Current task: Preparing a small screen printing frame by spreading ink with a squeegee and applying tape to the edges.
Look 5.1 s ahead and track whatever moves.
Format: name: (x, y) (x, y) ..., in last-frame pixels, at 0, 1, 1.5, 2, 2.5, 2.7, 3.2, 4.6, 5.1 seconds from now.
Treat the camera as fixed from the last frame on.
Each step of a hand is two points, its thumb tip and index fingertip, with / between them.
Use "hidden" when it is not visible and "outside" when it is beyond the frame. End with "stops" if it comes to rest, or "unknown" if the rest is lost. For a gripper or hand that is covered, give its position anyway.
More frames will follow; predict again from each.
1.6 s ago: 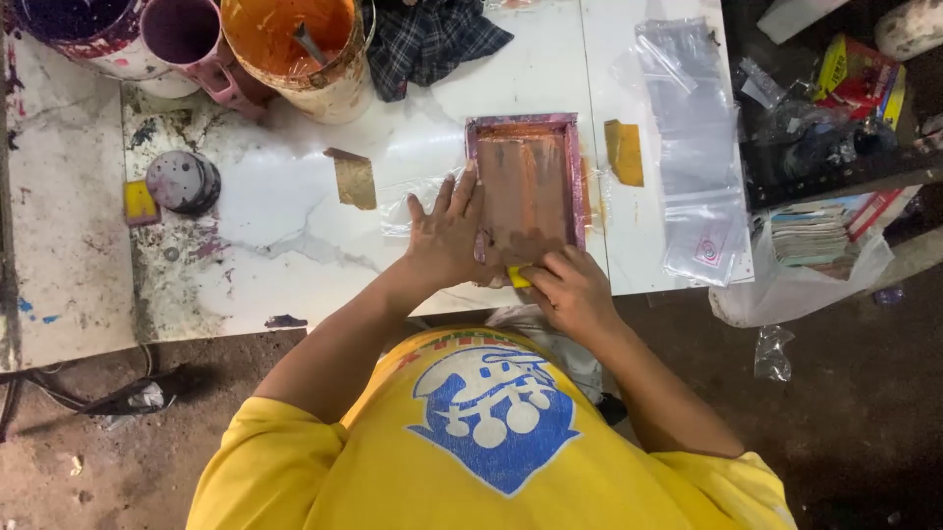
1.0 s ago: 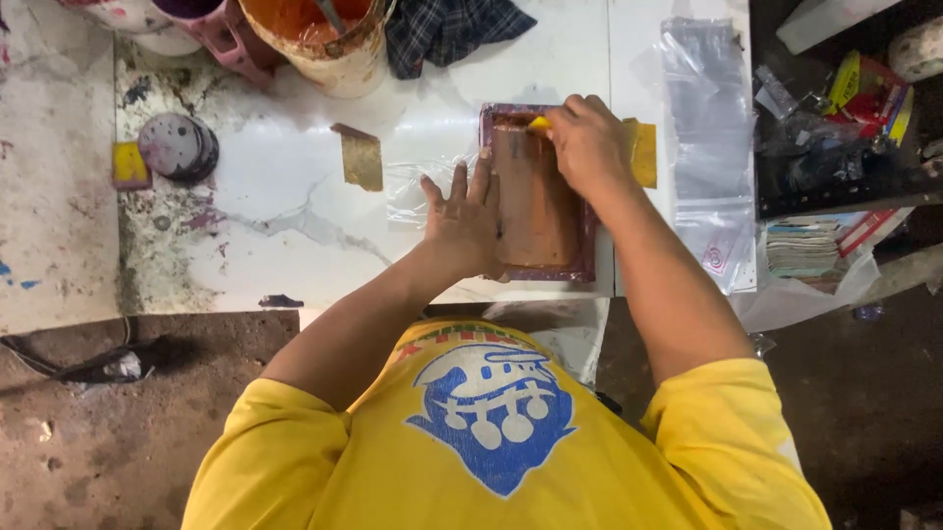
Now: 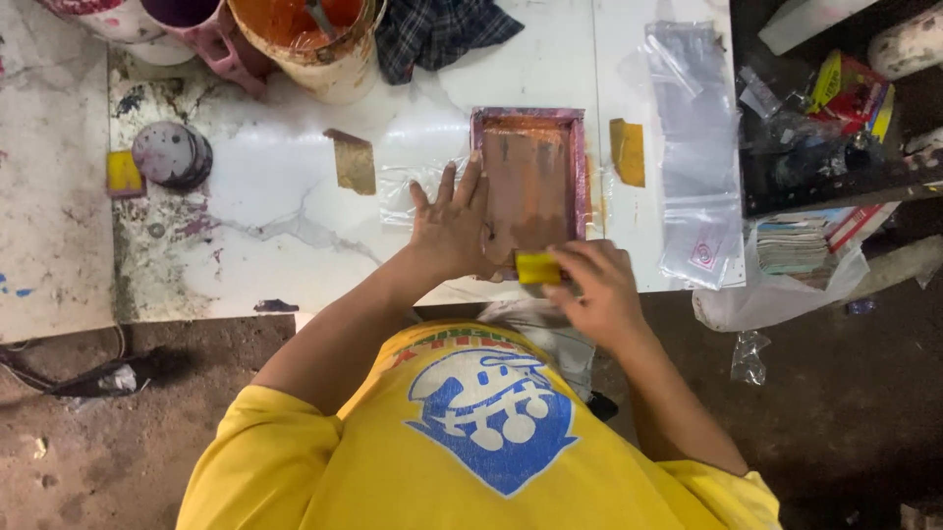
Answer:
small purple screen printing frame: (528, 193) (528, 193) (528, 193) (528, 193) (528, 193) (528, 193) (528, 192) (450, 196) (448, 205)
small yellow squeegee: (538, 268) (537, 270) (537, 270) (537, 270) (537, 270) (537, 270) (533, 269) (457, 280) (460, 286)
left hand: (493, 279)/(484, 178) (468, 228)/(443, 184) (467, 225)/(437, 183) (466, 222)/(435, 180) (451, 217)/(434, 181) (467, 220)/(452, 187) (486, 206)/(465, 209) (401, 221)/(382, 222) (401, 228)/(383, 227)
right hand: (546, 290)/(550, 251) (613, 195)/(614, 182) (560, 234)/(586, 227) (561, 246)/(586, 241) (636, 208)/(642, 163) (637, 205)/(641, 146) (630, 207)/(636, 144) (600, 146)/(609, 136) (548, 132)/(568, 138)

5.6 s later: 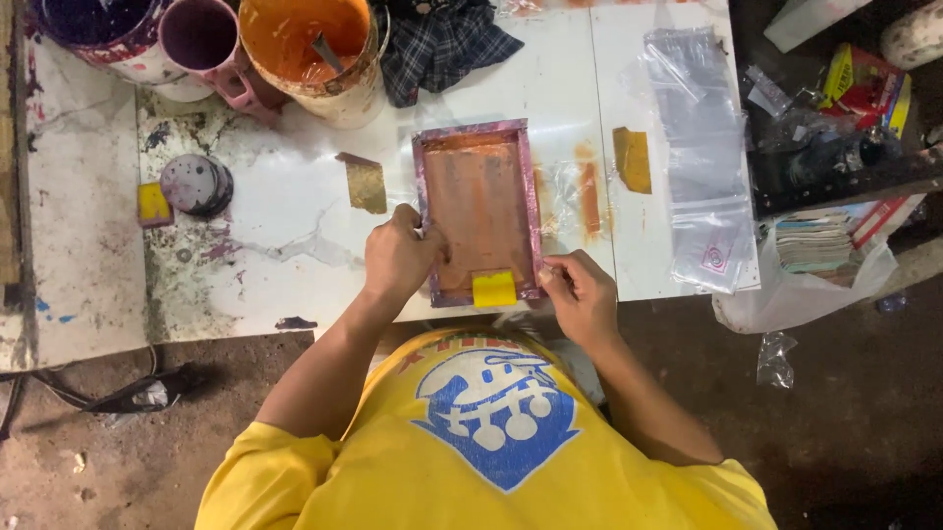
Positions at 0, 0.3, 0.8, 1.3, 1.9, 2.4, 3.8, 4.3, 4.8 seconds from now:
small purple screen printing frame: (477, 213) (438, 220) (407, 226) (438, 226) (476, 207) (458, 207) (477, 196) stops
small yellow squeegee: (494, 289) (457, 299) (432, 305) (460, 301) (490, 280) (474, 284) (487, 273) stops
left hand: (434, 234)/(419, 234) (393, 243)/(377, 242) (365, 256)/(352, 256) (392, 246)/(379, 249) (430, 224)/(414, 221) (409, 234)/(399, 230) (426, 222)/(413, 219) stops
right hand: (541, 269)/(543, 266) (552, 240)/(545, 221) (482, 214)/(478, 184) (536, 252)/(524, 247) (543, 275)/(539, 254) (542, 255)/(538, 241) (537, 278)/(539, 252) stops

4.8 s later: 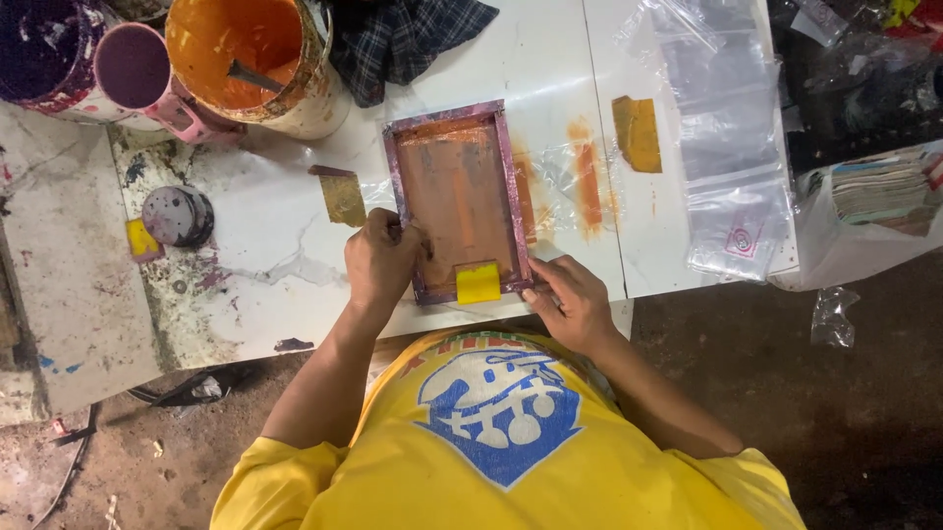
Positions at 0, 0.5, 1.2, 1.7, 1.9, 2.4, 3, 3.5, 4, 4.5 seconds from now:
small yellow squeegee: (477, 283) (478, 281) (478, 280) (478, 280) (478, 279) (479, 279) (474, 285) (475, 267) (469, 253) (462, 286)
left hand: (410, 232)/(398, 229) (411, 228)/(398, 226) (410, 229)/(398, 225) (412, 226)/(398, 226) (413, 224)/(399, 226) (414, 226)/(399, 227) (402, 264)/(378, 238) (441, 283)/(411, 238) (463, 303)/(417, 231) (464, 296)/(421, 227)
right hand: (526, 290)/(529, 262) (525, 290)/(527, 262) (524, 288)/(528, 260) (526, 286)/(529, 259) (526, 286)/(530, 260) (524, 284)/(528, 262) (532, 281)/(535, 262) (481, 278)/(480, 266) (475, 257)/(477, 255) (465, 280)/(483, 278)

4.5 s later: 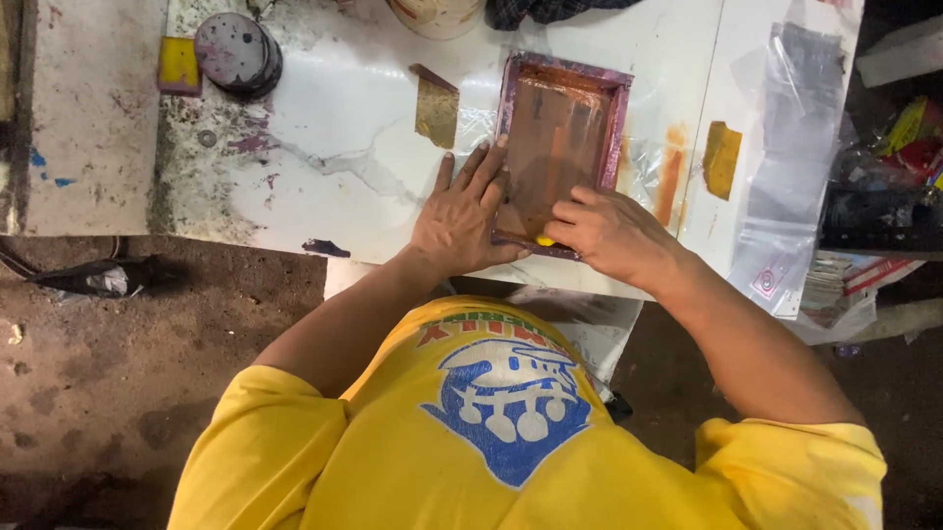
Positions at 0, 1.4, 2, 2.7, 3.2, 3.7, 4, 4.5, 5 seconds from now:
small yellow squeegee: (550, 240) (575, 117) (576, 119) (576, 122) (575, 110) (556, 151) (567, 108) (547, 213) (556, 121)
left hand: (527, 254)/(507, 172) (539, 256)/(519, 146) (530, 258)/(509, 141) (506, 257)/(508, 144) (502, 257)/(510, 147) (496, 260)/(510, 147) (492, 249)/(515, 147) (502, 258)/(511, 148) (499, 263)/(511, 149)
right hand: (555, 235)/(568, 240) (569, 134)/(577, 116) (569, 133)/(575, 122) (573, 135)/(576, 129) (574, 120)/(577, 112) (559, 155)/(563, 162) (574, 117)/(567, 116) (554, 222)/(555, 220) (559, 131)/(558, 124)

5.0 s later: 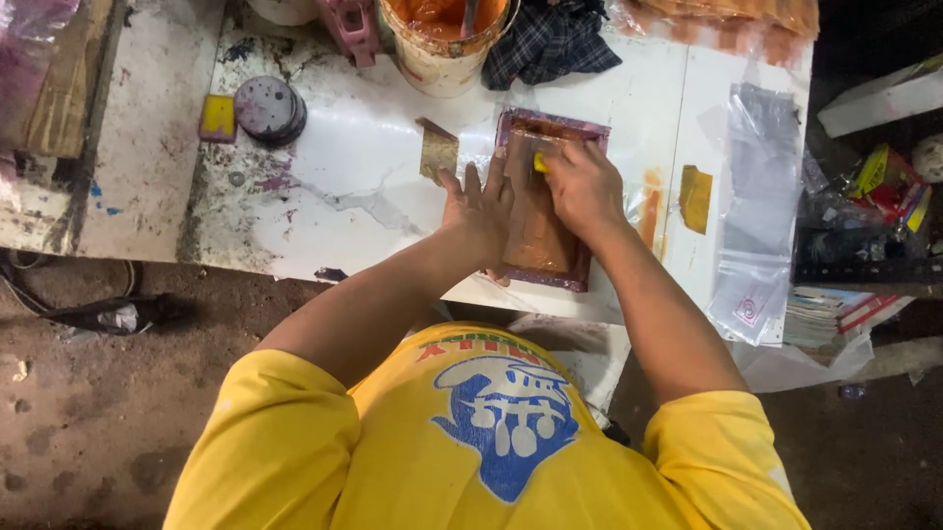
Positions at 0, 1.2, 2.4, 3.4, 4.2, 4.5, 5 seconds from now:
small yellow squeegee: (545, 163) (529, 243) (539, 232) (531, 231) (523, 184) (514, 261) (572, 175)
right hand: (547, 173)/(547, 166) (525, 246)/(536, 245) (551, 242)/(551, 235) (538, 240)/(542, 237) (524, 187)/(527, 183) (518, 265)/(526, 266) (577, 180)/(583, 178)

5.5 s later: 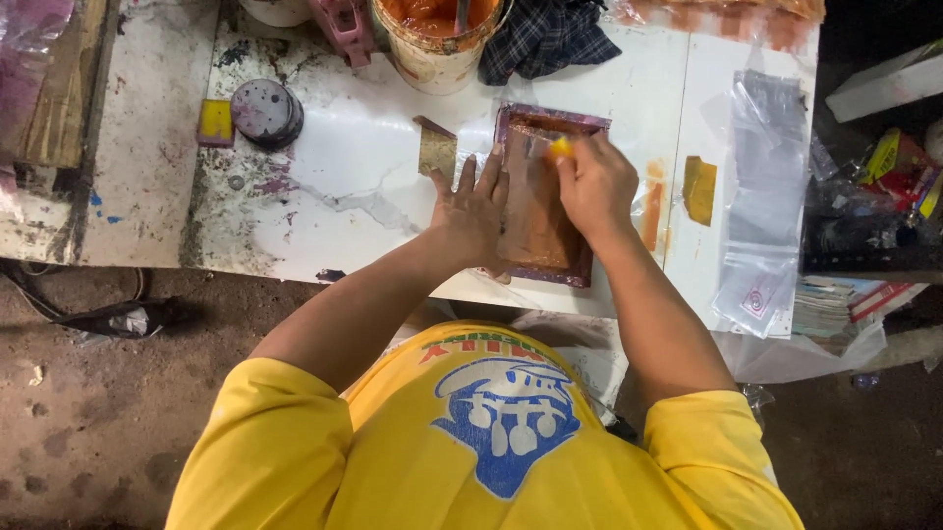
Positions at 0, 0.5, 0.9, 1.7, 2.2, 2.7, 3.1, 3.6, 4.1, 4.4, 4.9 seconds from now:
small yellow squeegee: (563, 147) (561, 145) (533, 130) (515, 212) (531, 263) (555, 259) (576, 145) (551, 158) (563, 135) (563, 130) (564, 200)
left hand: (505, 277)/(502, 178) (506, 277)/(503, 177) (507, 272)/(504, 176) (504, 261)/(513, 160) (505, 267)/(507, 171) stops
right hand: (558, 158)/(569, 154) (561, 153)/(573, 152) (536, 136)/(543, 140) (522, 218)/(523, 215) (536, 262)/(548, 259) (562, 257)/(578, 256) (579, 155)/(588, 156) (552, 167)/(559, 164) (570, 142)/(573, 138) (574, 130)/(568, 127) (568, 205)/(578, 209)

